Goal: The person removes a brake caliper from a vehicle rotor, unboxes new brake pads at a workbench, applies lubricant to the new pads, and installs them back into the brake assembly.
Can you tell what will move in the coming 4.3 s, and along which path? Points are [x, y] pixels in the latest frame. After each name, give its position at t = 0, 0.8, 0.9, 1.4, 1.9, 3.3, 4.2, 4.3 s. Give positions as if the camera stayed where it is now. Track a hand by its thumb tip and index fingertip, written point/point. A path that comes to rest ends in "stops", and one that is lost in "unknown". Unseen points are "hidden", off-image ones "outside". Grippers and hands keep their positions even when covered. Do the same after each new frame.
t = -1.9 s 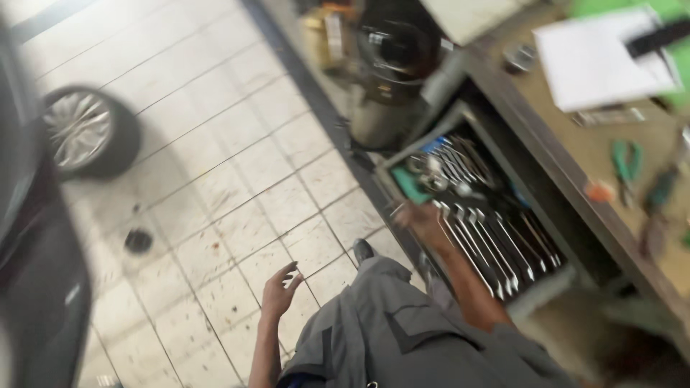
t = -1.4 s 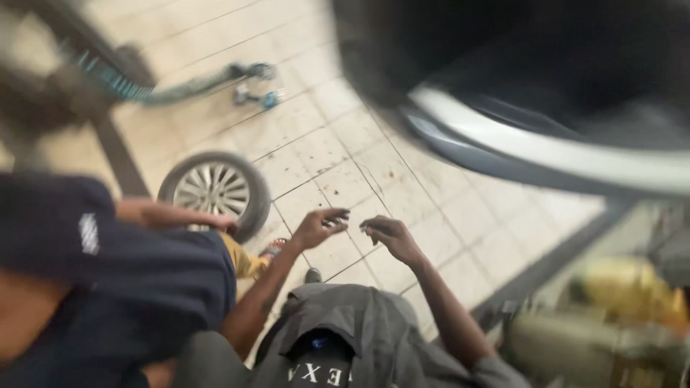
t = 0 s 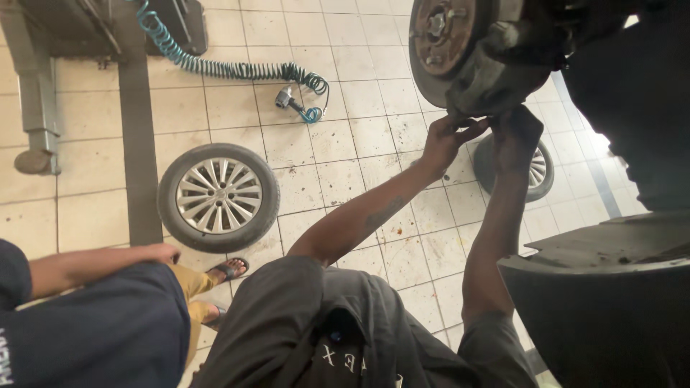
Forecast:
left hand: [480, 127]/[481, 116] [473, 146]/[473, 116] [475, 149]/[474, 119] stops

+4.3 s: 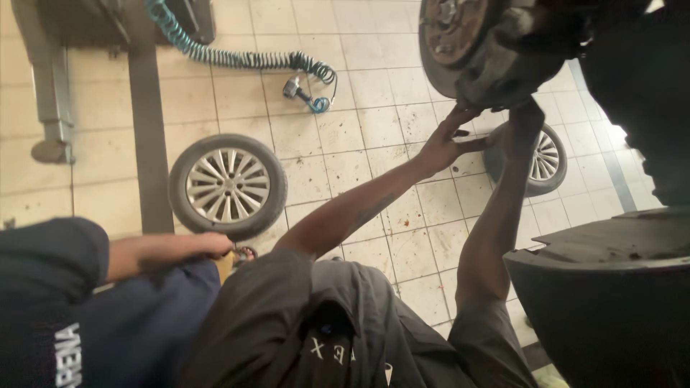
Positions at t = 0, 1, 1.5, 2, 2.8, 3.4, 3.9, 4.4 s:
left hand: [484, 146]/[480, 110] [566, 53]/[590, 35] [565, 50]/[615, 21] outside/[551, 8] [575, 56]/[599, 33] [363, 219]/[377, 198] [327, 237]/[329, 219] [391, 270]/[399, 251]
right hand: [510, 101]/[501, 98] [506, 110]/[495, 103] [504, 105]/[501, 92] [508, 99]/[495, 97] [510, 111]/[504, 101] [511, 104]/[503, 92] [511, 109]/[518, 82] [418, 261]/[416, 256]

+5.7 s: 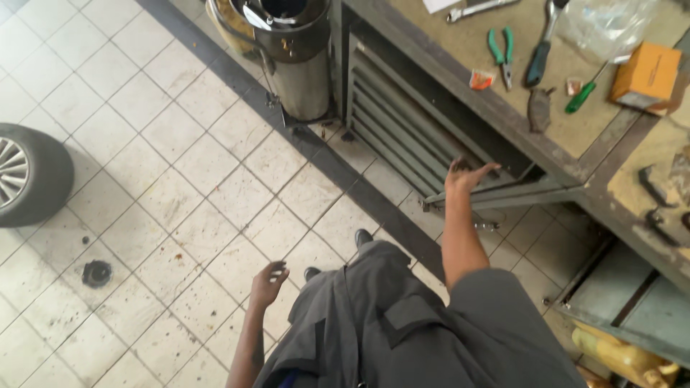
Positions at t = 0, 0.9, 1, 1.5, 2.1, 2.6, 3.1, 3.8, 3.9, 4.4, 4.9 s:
metal tool drawer: [418, 121] [385, 147] [385, 147] [385, 147] [384, 146] [361, 159] hidden hidden hidden hidden hidden
silver ring wrench: hidden [432, 157] [432, 157] [431, 156] [374, 149] [292, 195] outside outside outside outside hidden
left hand: [288, 270]/[283, 263] [321, 235]/[317, 227] [318, 237]/[314, 230] [305, 254]/[301, 248] [371, 197]/[371, 198] [278, 239]/[272, 223] outside outside outside outside outside
right hand: [505, 162]/[472, 149] [456, 175]/[459, 165] [448, 181]/[453, 179] [454, 169]/[457, 165] [387, 178]/[387, 177] [294, 209]/[289, 205] outside outside outside outside outside

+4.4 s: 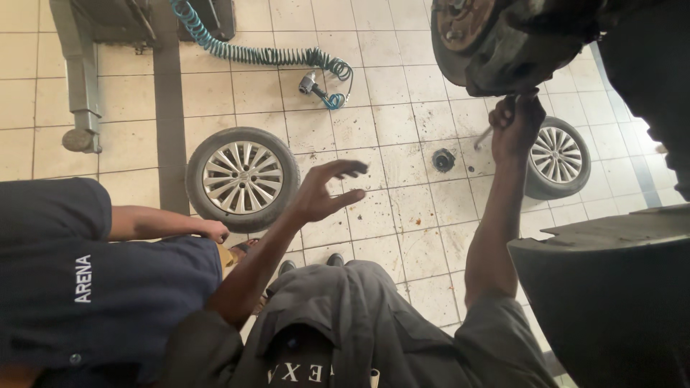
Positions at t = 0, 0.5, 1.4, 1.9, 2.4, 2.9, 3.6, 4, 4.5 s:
silver ring wrench: [493, 129] hidden hidden [483, 133] [492, 133] hidden hidden [418, 184] [407, 279]
left hand: [362, 191]/[362, 164] [471, 161]/[488, 138] [525, 95]/[550, 64] [527, 104]/[547, 69] [535, 113]/[557, 78] [531, 102]/[550, 72] [533, 111]/[559, 95] [291, 189]/[270, 174] [292, 166]/[302, 167]
right hand: [533, 90]/[515, 94] [534, 91]/[514, 81] [499, 105]/[500, 88] [505, 117]/[487, 141] [519, 116]/[495, 121] [485, 92]/[495, 87] [493, 85]/[480, 89] [417, 175]/[412, 196] [401, 272]/[404, 292]

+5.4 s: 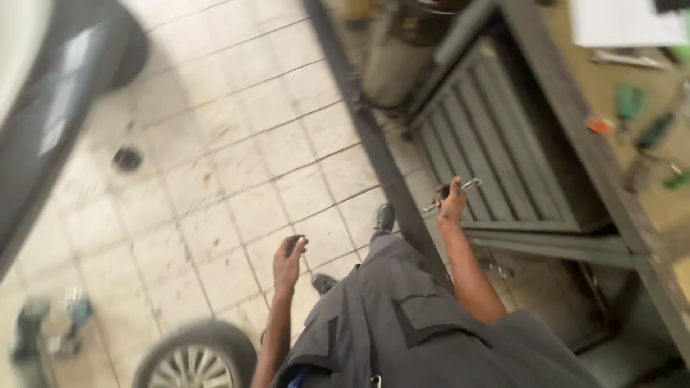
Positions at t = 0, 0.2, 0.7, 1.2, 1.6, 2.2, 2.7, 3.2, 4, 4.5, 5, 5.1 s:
silver ring wrench: [451, 196] [525, 179] outside [666, 213] [666, 213] [666, 213] [675, 208] [616, 37] outside outside outside outside
dark grey brake pads: hidden outside outside outside outside outside outside [635, 132] outside outside outside outside
left hand: [300, 239]/[303, 236] [337, 198]/[329, 195] [380, 166]/[376, 165] [398, 79]/[393, 78] [463, 131]/[456, 130] [675, 164]/[655, 162] outside [642, 35]/[636, 44] outside outside outside outside
right hand: [453, 175]/[447, 193] [543, 155]/[522, 167] outside outside outside outside outside [683, 120]/[650, 109] outside outside outside outside

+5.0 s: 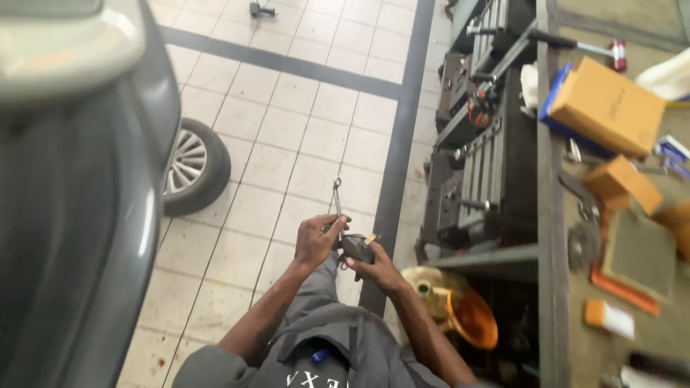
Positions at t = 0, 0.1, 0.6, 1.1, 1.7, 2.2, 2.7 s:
silver ring wrench: [339, 210] [337, 180] [502, 35] hidden hidden hidden hidden
dark grey brake pads: [357, 249] [359, 208] [502, 38] outside outside outside outside
left hand: [343, 217]/[347, 219] [345, 181]/[345, 189] [412, 34]/[412, 35] outside outside outside outside
right hand: [350, 263]/[347, 246] [349, 221]/[350, 211] [484, 45]/[493, 44] outside/[583, 4] outside outside outside

